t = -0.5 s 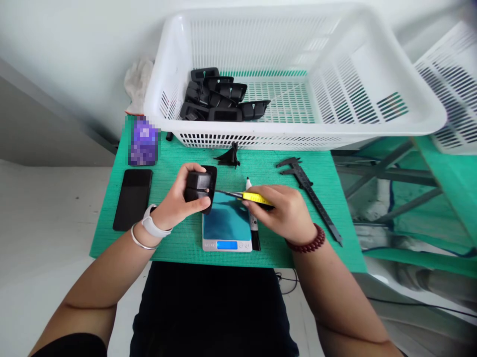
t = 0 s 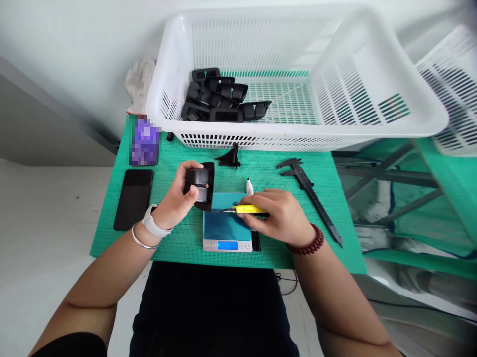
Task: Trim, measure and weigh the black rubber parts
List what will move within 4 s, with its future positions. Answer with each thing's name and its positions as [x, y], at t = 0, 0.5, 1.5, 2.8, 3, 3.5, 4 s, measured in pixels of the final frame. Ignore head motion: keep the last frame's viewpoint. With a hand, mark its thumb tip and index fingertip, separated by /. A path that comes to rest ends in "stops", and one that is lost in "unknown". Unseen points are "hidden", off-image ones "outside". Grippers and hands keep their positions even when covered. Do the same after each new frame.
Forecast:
yellow utility knife: [244, 209] [247, 207] [246, 207] [249, 192] [252, 190] [254, 191] [259, 188]
right hand: [238, 214]/[240, 208] [242, 209]/[243, 206] [241, 210]/[242, 206] [243, 194]/[244, 190] [246, 192]/[245, 188] [250, 193]/[249, 190] [253, 191]/[252, 189]

